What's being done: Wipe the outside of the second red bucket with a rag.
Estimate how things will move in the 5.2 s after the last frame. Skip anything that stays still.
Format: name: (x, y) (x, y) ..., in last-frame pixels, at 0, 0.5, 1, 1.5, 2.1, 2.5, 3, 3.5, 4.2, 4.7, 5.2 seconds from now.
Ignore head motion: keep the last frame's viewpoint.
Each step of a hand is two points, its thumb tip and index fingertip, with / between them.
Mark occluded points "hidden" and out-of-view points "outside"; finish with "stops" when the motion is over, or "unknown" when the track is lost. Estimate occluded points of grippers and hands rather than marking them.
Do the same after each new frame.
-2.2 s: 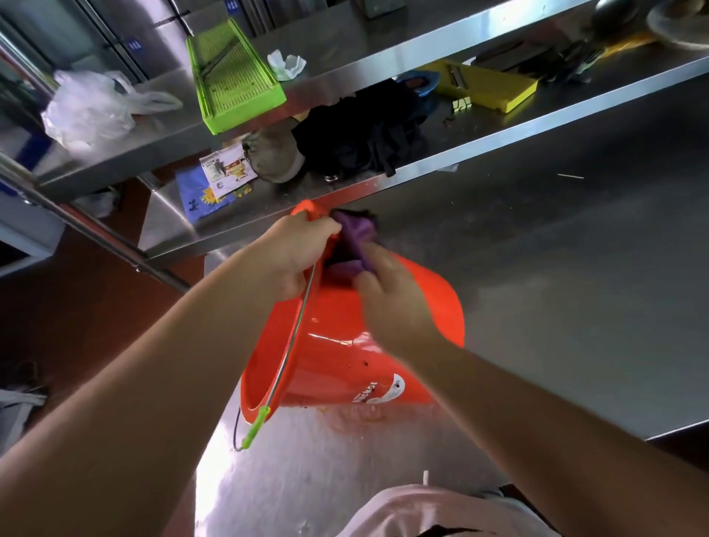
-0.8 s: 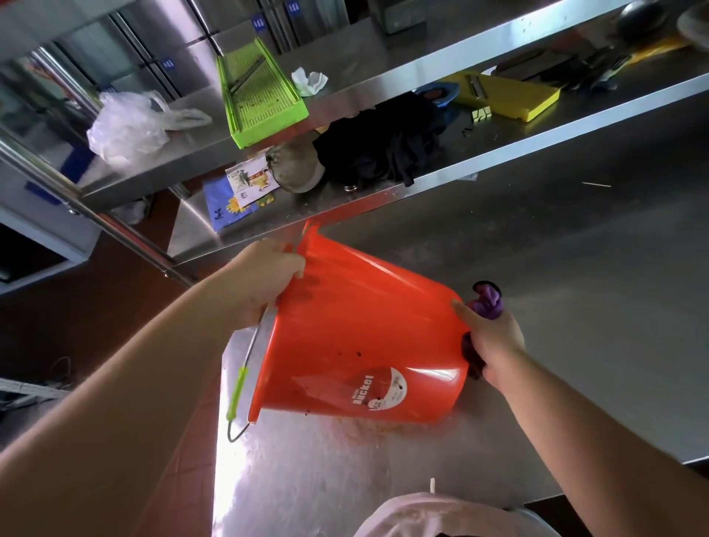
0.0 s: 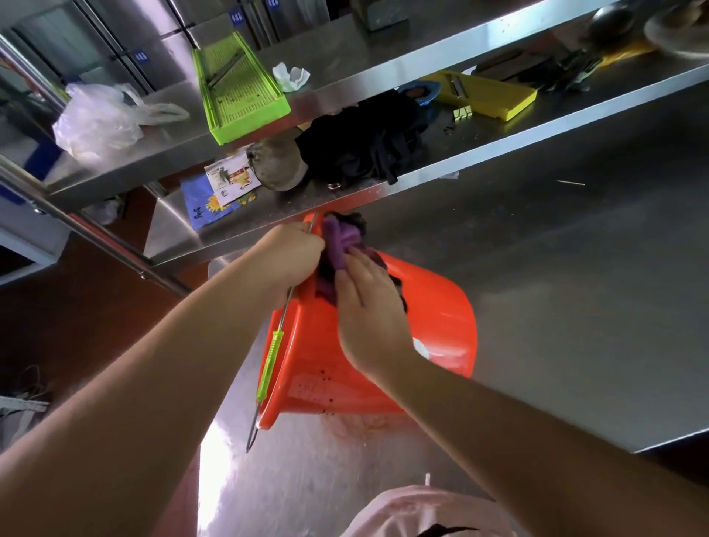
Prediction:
red plastic bucket: (366, 332) (358, 334) (349, 346) (349, 349) (350, 334) (343, 336) (341, 332) (353, 330) (357, 314) (340, 308) (365, 291)
purple rag with black trim: (343, 249) (478, 300) (460, 289) (330, 296) (466, 323) (453, 324) (463, 259) (389, 253) (401, 272) (374, 270) (346, 345)
left hand: (318, 250)/(329, 249) (312, 246)/(320, 250) (295, 245)/(297, 242) (287, 247)/(300, 243) (307, 218)/(317, 230) (278, 263)/(292, 273) (303, 253)/(305, 249) (326, 239)/(332, 256) (371, 228)/(372, 251) (348, 221)/(361, 242) (340, 213)/(350, 238)
right hand: (349, 273)/(341, 260) (472, 323)/(470, 320) (456, 303)/(449, 305) (335, 352)/(339, 307) (462, 327)/(472, 321) (459, 322)/(450, 324) (461, 252)/(465, 250) (362, 248)/(378, 245) (389, 262)/(391, 265) (359, 275)/(375, 255) (324, 360)/(340, 324)

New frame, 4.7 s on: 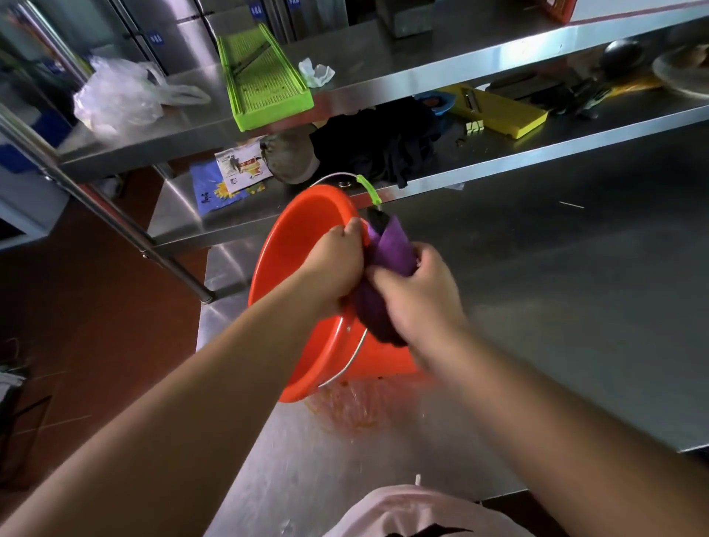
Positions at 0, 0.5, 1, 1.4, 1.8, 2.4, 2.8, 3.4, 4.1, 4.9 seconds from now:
red plastic bucket: (346, 301) (371, 288) (366, 308) (373, 316) (352, 320) (363, 322) (361, 328) (359, 324) (363, 323) (365, 310)
purple rag with black trim: (384, 266) (351, 337) (433, 314) (454, 287) (352, 241) (456, 292) (349, 217) (443, 280) (471, 314) (451, 333)
left hand: (361, 217)/(372, 239) (354, 209)/(359, 235) (355, 246)/(363, 246) (361, 248)/(367, 254) (358, 226)/(365, 242) (334, 247)/(343, 259) (348, 253)/(355, 256) (355, 238)/(359, 253) (352, 219)/(348, 236) (327, 273)/(333, 272)
right hand: (369, 270)/(386, 252) (328, 349)/(347, 315) (429, 323)/(433, 293) (453, 294)/(457, 281) (353, 254)/(340, 239) (461, 285)/(458, 289) (352, 221)/(345, 236) (446, 291)/(436, 295) (466, 320)/(468, 319) (473, 315)/(465, 320)

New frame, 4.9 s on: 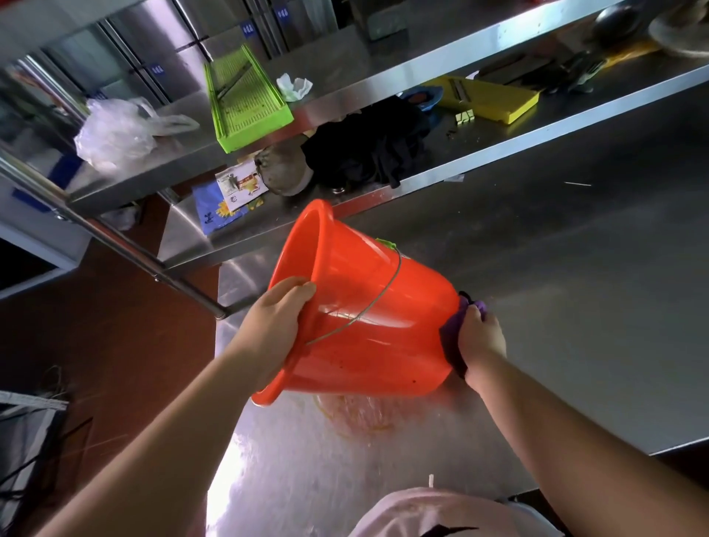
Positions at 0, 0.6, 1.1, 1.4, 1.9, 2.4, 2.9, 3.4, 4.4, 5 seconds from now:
red plastic bucket: (357, 316) (349, 327) (345, 325) (349, 325) (357, 335) (358, 335) (353, 333) (339, 335) (342, 341) (356, 340)
purple rag with black trim: (456, 329) (392, 275) (391, 289) (461, 313) (461, 316) (338, 240) (468, 320) (453, 324) (432, 294) (474, 360)
left hand: (314, 283)/(323, 281) (314, 248)/(319, 241) (310, 236)/(310, 234) (312, 236)/(309, 242) (311, 254)/(323, 255) (322, 248)/(335, 248) (307, 243)/(314, 270) (276, 277)/(296, 288) (306, 245)/(322, 261) (391, 266)/(387, 286)
right hand: (476, 309)/(470, 314) (395, 284)/(388, 292) (386, 311)/(396, 293) (461, 314)/(467, 310) (473, 299)/(464, 302) (331, 259)/(327, 272) (469, 320)/(474, 319) (466, 300)/(468, 301) (435, 310)/(436, 306) (480, 356)/(481, 355)

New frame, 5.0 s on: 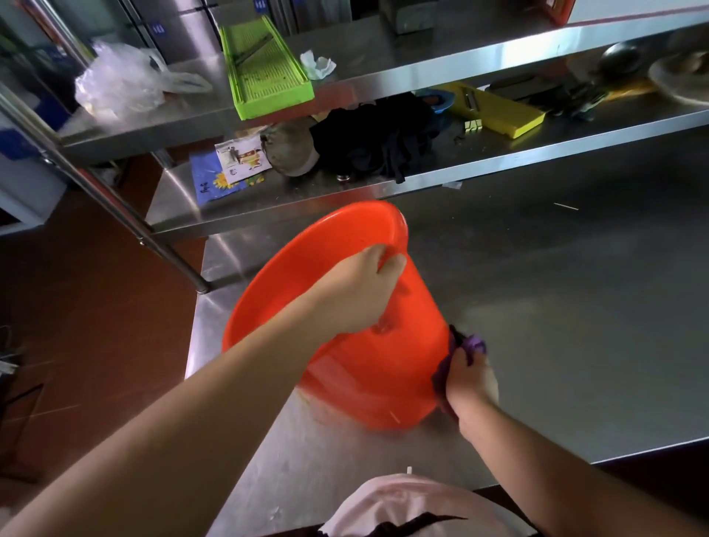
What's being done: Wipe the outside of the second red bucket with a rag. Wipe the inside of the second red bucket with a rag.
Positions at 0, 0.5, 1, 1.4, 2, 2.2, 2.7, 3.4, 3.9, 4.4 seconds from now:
red plastic bucket: (354, 321) (322, 314) (326, 324) (327, 328) (336, 330) (341, 326) (337, 326) (340, 333) (342, 324) (341, 327)
purple rag with black trim: (458, 357) (460, 317) (396, 199) (326, 232) (330, 240) (371, 247) (393, 260) (402, 271) (388, 248) (394, 256)
left hand: (399, 252)/(391, 273) (409, 366)/(396, 330) (378, 354)/(368, 312) (246, 296)/(241, 272) (247, 260)/(246, 265) (247, 260)/(247, 267) (248, 277)/(239, 286) (247, 271)/(252, 243) (263, 276)/(245, 238) (278, 279)/(261, 240)
right hand: (464, 353)/(464, 353) (471, 292)/(446, 303) (397, 174)/(393, 183) (343, 256)/(333, 206) (331, 251)/(322, 217) (368, 257)/(372, 215) (389, 269)/(399, 228) (398, 278)/(415, 249) (387, 259)/(393, 227) (395, 267)/(406, 230)

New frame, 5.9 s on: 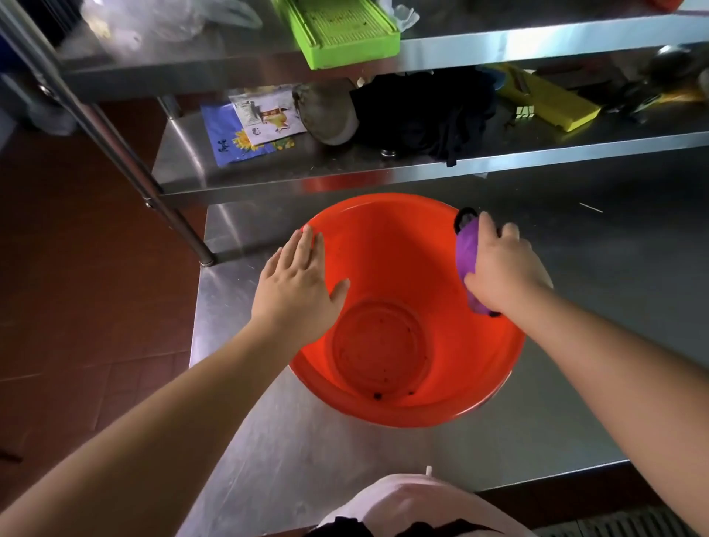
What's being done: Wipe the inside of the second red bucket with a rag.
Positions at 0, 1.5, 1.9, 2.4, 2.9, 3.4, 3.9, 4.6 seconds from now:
red plastic bucket: (399, 312) (406, 321) (407, 322) (408, 319) (406, 323) (415, 325) (412, 325) (420, 324)
purple rag with black trim: (470, 259) (446, 237) (493, 285) (444, 236) (497, 301) (478, 260) (505, 315) (427, 380)
left hand: (347, 275)/(316, 229) (357, 261)/(339, 210) (358, 262)/(338, 212) (353, 262)/(335, 212) (353, 258)/(335, 212) (352, 270)/(339, 223) (345, 272)/(338, 224) (347, 265)/(335, 224)
right hand: (471, 276)/(488, 211) (451, 255)/(453, 195) (492, 301)/(520, 243) (452, 253)/(443, 194) (491, 317)/(526, 268) (479, 274)/(489, 217) (496, 337)/(538, 274) (407, 357)/(419, 347)

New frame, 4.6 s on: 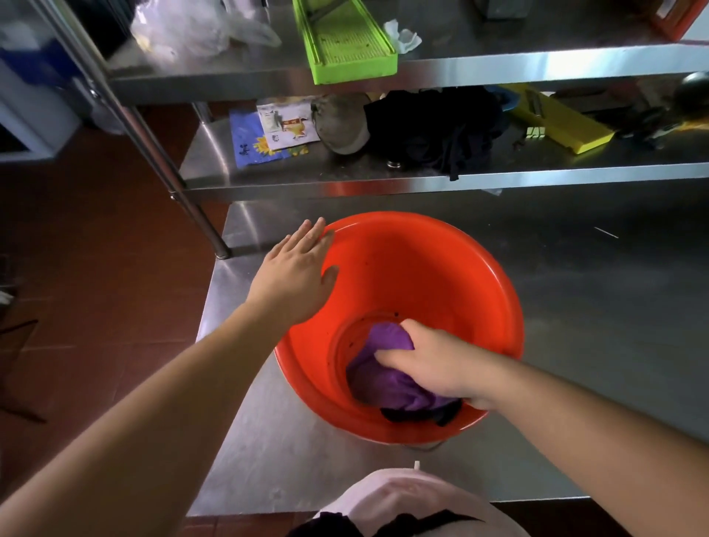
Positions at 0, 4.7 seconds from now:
red plastic bucket: (399, 326) (392, 339)
purple rag with black trim: (393, 376) (421, 433)
left hand: (334, 263)/(327, 225) (328, 327)/(285, 305)
right hand: (375, 351)/(392, 346) (420, 419)/(436, 424)

